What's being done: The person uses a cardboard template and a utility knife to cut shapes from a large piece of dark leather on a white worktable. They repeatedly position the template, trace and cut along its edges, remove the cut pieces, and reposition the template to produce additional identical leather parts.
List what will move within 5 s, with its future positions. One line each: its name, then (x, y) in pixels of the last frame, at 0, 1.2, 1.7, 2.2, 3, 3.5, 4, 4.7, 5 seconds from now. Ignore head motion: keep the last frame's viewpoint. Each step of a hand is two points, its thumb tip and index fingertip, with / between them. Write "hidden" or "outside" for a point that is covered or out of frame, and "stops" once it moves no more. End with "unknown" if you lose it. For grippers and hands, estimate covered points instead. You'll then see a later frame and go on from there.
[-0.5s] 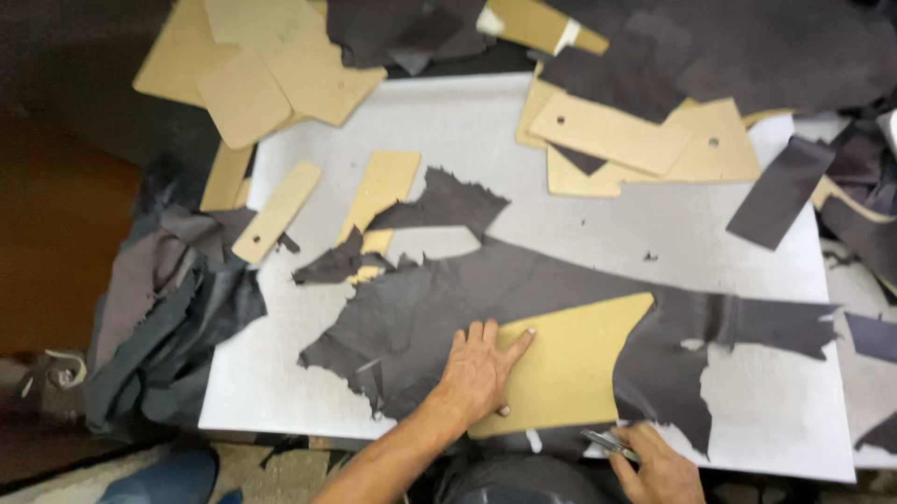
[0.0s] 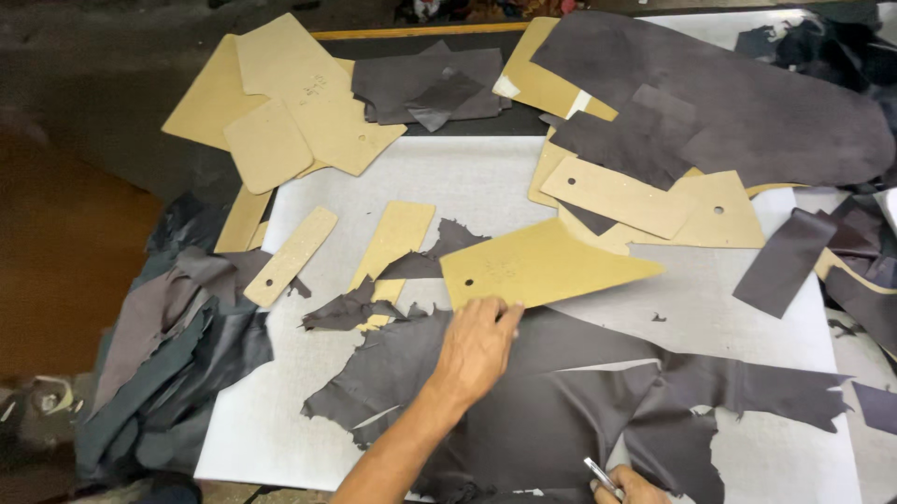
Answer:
metal utility knife: (605, 480) (595, 449) (628, 434) (700, 420) (662, 354) (657, 377) (690, 384) (742, 397) (769, 402)
large ragged dark leather hide: (484, 367) (495, 370) (486, 362) (471, 351) (360, 353) (383, 358) (399, 359) (381, 371) (378, 371)
curved dark leather panel: (568, 427) (533, 311) (478, 246) (470, 244) stops
narrow beige cardboard template: (292, 256) (292, 256) (292, 256) (292, 256) (292, 256) (292, 256) (292, 256) (513, 358) (625, 409)
left hand: (516, 341)/(523, 315) (517, 282)/(507, 268) (461, 268)/(444, 241) (392, 335)/(373, 344) (505, 428)/(492, 390) (574, 482)/(566, 413) (480, 356)/(477, 321) (436, 359)/(459, 336) (632, 464)/(625, 418)
right hand: (594, 472)/(609, 475) (593, 442)/(590, 422) (623, 434)/(630, 422) (678, 430)/(689, 447) (653, 370)/(674, 370) (658, 388)/(667, 376) (703, 364)/(705, 359) (727, 391)/(736, 396) (739, 406)/(740, 402)

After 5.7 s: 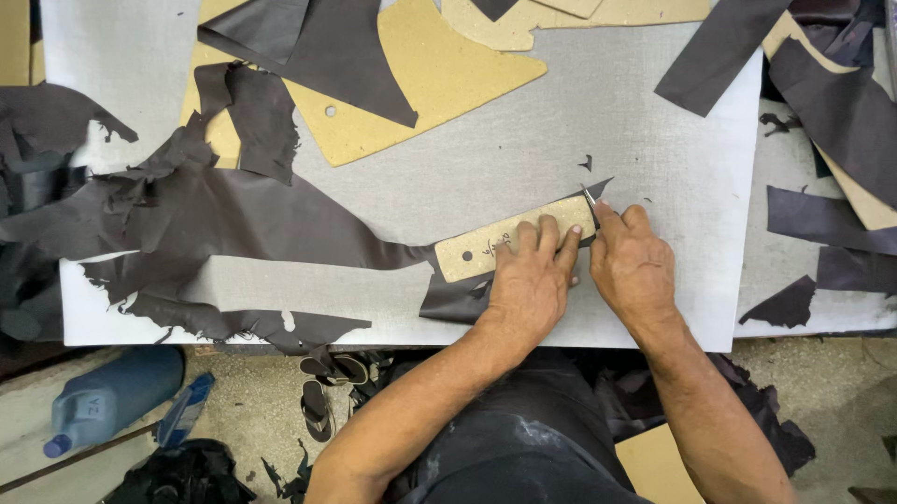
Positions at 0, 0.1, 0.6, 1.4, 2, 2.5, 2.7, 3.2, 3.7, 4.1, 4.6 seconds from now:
metal utility knife: (593, 207) (594, 208) (544, 296) (506, 291) (571, 257) (595, 236) (575, 234) (615, 188) (595, 249) (508, 282) hidden
large ragged dark leather hide: (252, 221) (252, 221) (252, 221) (252, 221) (252, 221) (252, 221) (248, 218) (251, 217) (258, 219) (266, 211) (415, 204)
narrow beige cardboard template: (514, 238) (516, 239) (532, 239) (547, 240) (537, 241) (458, 104) (423, 74) stops
rectangular dark leather strip: hidden hidden hidden hidden hidden (510, 240) (513, 241) (550, 218) (692, 138) (692, 138) hidden
left hand: (571, 279)/(575, 226) (565, 274)/(575, 225) (510, 225)/(538, 221) (501, 252)/(551, 219) (476, 263)/(534, 225) (420, 180)/(433, 146) (444, 238)/(438, 237) (452, 290)/(435, 297) (410, 309)/(406, 317) (263, 275)/(246, 266) (314, 341)/(306, 304)
right hand: (602, 235)/(602, 203) (603, 246)/(604, 215) (543, 318)/(545, 289) (529, 311)/(504, 289) (599, 259)/(565, 250) (592, 245)/(610, 224) (587, 237)/(594, 233) (613, 211)/(626, 200) (587, 257)/(594, 245) (507, 284)/(527, 276) (665, 273)/(693, 270)

